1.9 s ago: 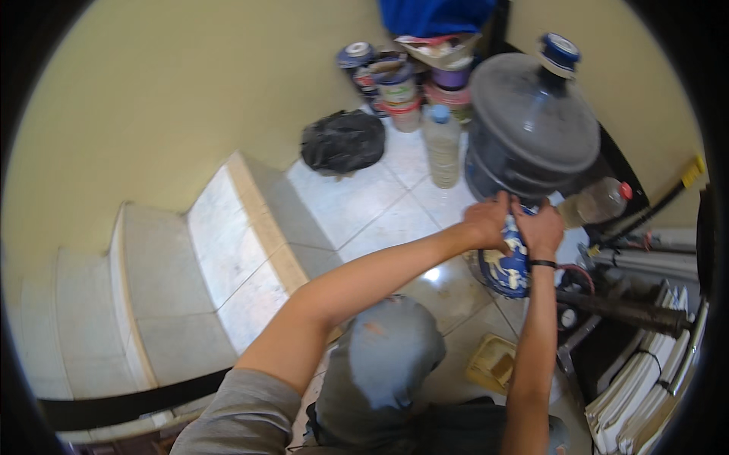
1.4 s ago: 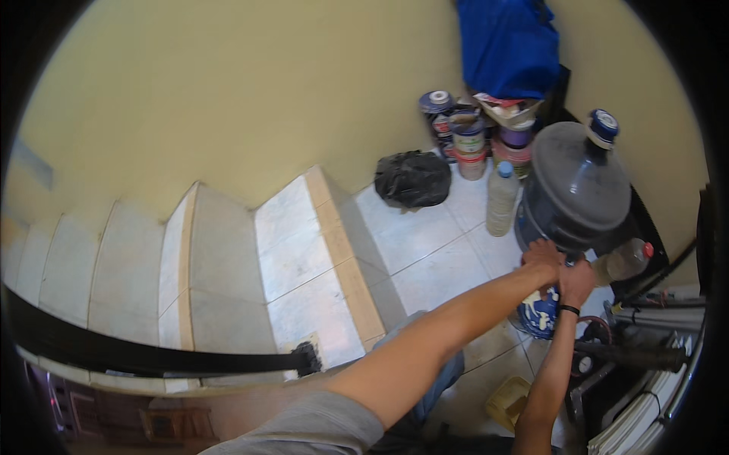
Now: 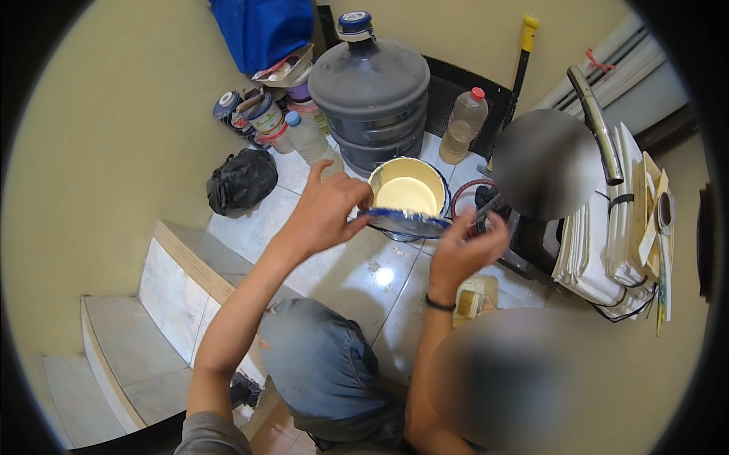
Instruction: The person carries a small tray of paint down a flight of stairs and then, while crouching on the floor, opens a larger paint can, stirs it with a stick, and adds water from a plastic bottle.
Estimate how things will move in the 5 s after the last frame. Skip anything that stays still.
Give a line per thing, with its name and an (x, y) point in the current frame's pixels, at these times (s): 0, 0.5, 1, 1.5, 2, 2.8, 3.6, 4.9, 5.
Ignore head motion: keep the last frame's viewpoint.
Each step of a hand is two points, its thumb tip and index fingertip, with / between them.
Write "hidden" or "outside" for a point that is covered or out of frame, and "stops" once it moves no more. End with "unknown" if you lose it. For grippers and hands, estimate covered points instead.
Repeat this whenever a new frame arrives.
round blue paint can lid with cream paint on its underside: (407, 222) (396, 224) (338, 175) (306, 164) (300, 207) (293, 233) stops
flat paint-coated stirring stick: (652, 223) (652, 223) (652, 223) (652, 223) (652, 223) (652, 223) (692, 219) (612, 254) (574, 245)
left hand: (368, 219)/(364, 206) (340, 250)/(347, 251) (280, 203)/(233, 162) (269, 166)/(291, 157) (269, 205)/(283, 199) (295, 194)/(282, 198) (358, 185)/(350, 173) (376, 179)/(363, 166) (358, 182)/(345, 174)
right hand: (441, 203)/(476, 209) (477, 233)/(439, 219) (438, 154)/(390, 141) (464, 150)/(419, 153) (483, 221)/(473, 221) (623, 282)/(655, 242) unknown

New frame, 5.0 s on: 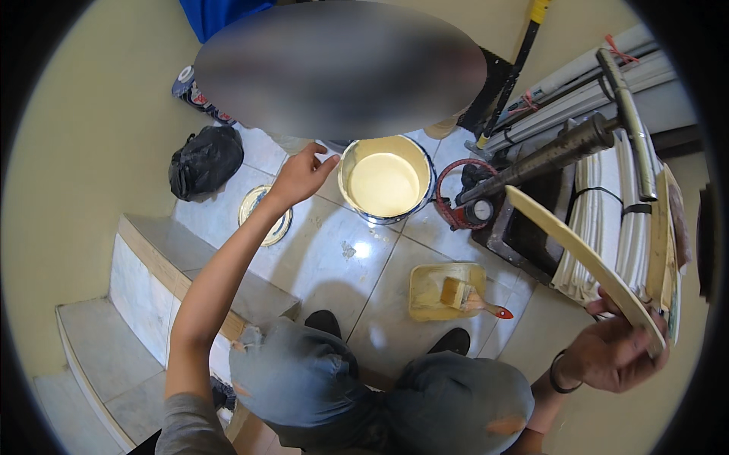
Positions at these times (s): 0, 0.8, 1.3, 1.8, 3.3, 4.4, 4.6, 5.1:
flat paint-coated stirring stick: (590, 259) hidden hidden (395, 166) (386, 186) (413, 130) (428, 120) (408, 142)
left hand: (339, 157)/(323, 148) (306, 185)/(284, 142) (326, 340)/(318, 285) (245, 256)/(239, 230) unknown
right hand: (647, 333)/(663, 312) (428, 184)/(429, 182) (423, 181)/(427, 179) (407, 173)/(408, 174) (391, 189)/(395, 184) (426, 118)/(433, 103) (438, 104)/(448, 92) (422, 132)/(430, 126)

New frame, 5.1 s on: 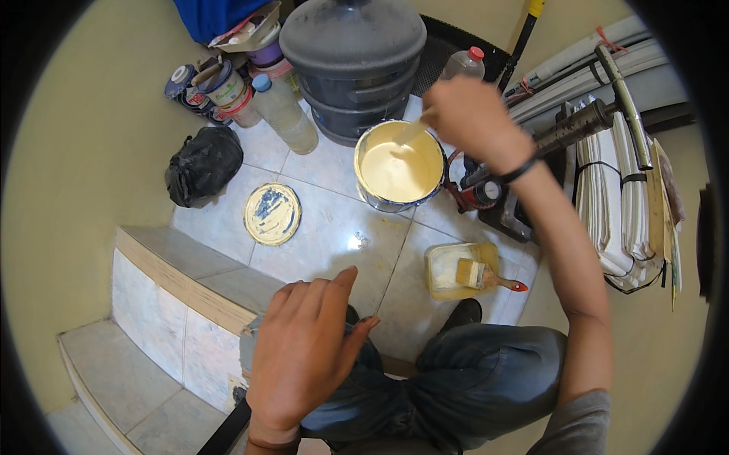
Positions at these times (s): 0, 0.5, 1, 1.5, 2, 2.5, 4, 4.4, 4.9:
flat paint-coated stirring stick: (417, 129) (395, 149) (379, 164) (380, 163) (384, 167) (387, 166) hidden (385, 147) hidden
left hand: (367, 325)/(354, 274) (376, 326)/(363, 275) (363, 325)/(351, 274) (369, 327)/(352, 275) (365, 329)/(353, 277) (367, 328)/(353, 279) (366, 327)/(353, 278) (366, 329)/(352, 281) (544, 229)/(547, 183)
right hand: (435, 118)/(442, 112) (411, 131)/(413, 132) (391, 165)/(393, 161) (389, 163)/(394, 157) (393, 169)/(397, 166) (396, 162)/(398, 159) (414, 136)/(417, 139) (394, 143)/(398, 142) (410, 151)/(415, 150)

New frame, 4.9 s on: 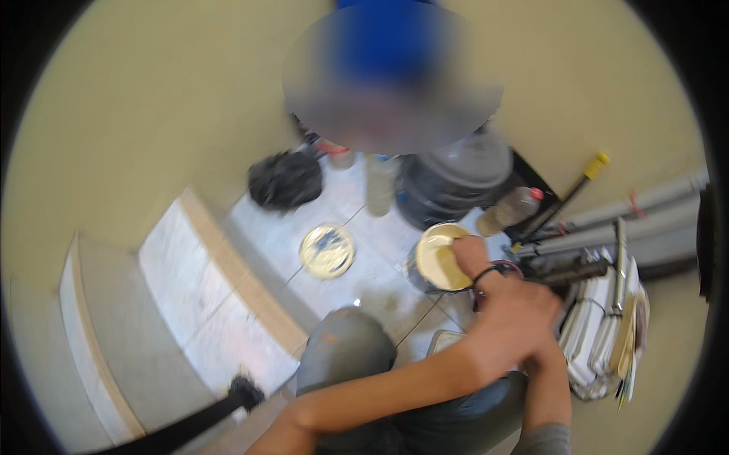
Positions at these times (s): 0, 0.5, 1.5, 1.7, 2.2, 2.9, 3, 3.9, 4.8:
small light blue bottle cap: (379, 152) (379, 152) (379, 152) (379, 152) (379, 152) (379, 152) (379, 152) (380, 162) (381, 171)
left hand: (533, 330)/(543, 303) (546, 358)/(555, 339) (543, 344)/(556, 318) (533, 340)/(546, 312) (533, 340)/(546, 313) (523, 332)/(534, 307) (527, 327)/(534, 303) (374, 162)/(368, 152) (381, 160)/(365, 160)
right hand: (455, 248)/(459, 249) (472, 256)/(478, 256) (462, 249)/(467, 251) (451, 278)/(456, 279) (473, 266)/(480, 266) (454, 275)/(458, 273) (441, 264)/(444, 264) (456, 254)/(455, 254) (459, 255)/(457, 254)

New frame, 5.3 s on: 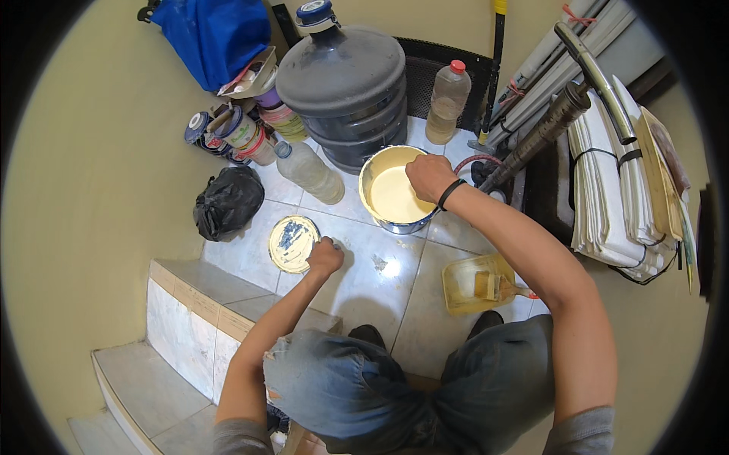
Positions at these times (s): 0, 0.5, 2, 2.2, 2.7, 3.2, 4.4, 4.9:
clear plastic water bottle with blue neck ring: (310, 173) (303, 170) (320, 218) (322, 218) (320, 221) (323, 214) (293, 158) (296, 164)
left hand: (343, 247)/(328, 243) (324, 168)/(286, 157) (332, 236)/(332, 195) (333, 236)/(334, 196) (330, 238)/(331, 199) (336, 231)/(333, 191) (312, 158)/(275, 146) (314, 201)/(287, 199)
right hand: (420, 177)/(420, 178) (412, 175)/(414, 177) (416, 172)/(415, 172) (416, 171)/(416, 172) (415, 172)/(415, 173) (425, 168)/(423, 161) (417, 200)/(415, 197) (426, 193)/(424, 187)

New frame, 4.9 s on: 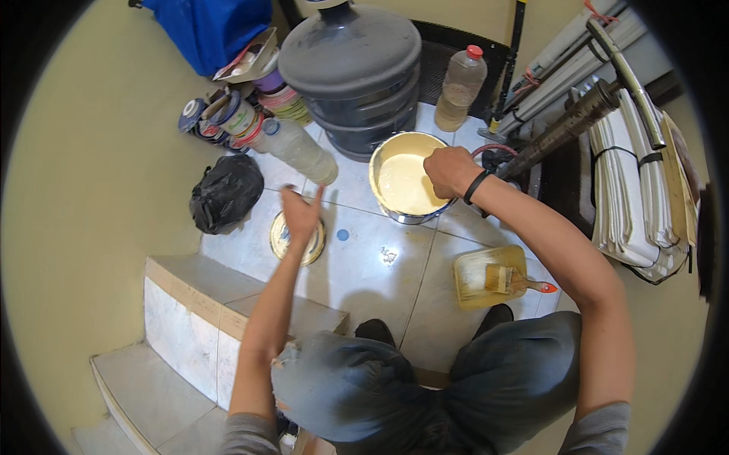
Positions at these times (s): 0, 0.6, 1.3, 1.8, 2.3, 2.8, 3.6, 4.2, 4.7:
flat paint-coated stirring stick: hidden hidden hidden hidden hidden (421, 167) (383, 166) (380, 166) hidden
clear plastic water bottle with blue neck ring: (300, 151) (300, 151) (300, 151) (300, 151) (300, 151) (300, 151) (320, 54) (532, 85) (493, 126)
small light blue bottle cap: (343, 234) (325, 196) (275, 123) (271, 124) (277, 121) (281, 118) outside (545, 35) hidden
left hand: (324, 189)/(295, 187) (331, 200)/(323, 189) (287, 123)/(275, 113) (283, 122)/(260, 111) (287, 124)/(274, 109) (288, 124)/(282, 114) outside (544, 47)/(527, 26) (513, 97)/(511, 82)
right hand: (444, 184)/(441, 177) (437, 187)/(436, 183) (438, 187)/(435, 184) (441, 182)/(439, 177) (431, 158)/(432, 158) (432, 161)/(431, 159) (404, 175)/(403, 177) (395, 178)/(393, 181) (363, 192)/(360, 176)

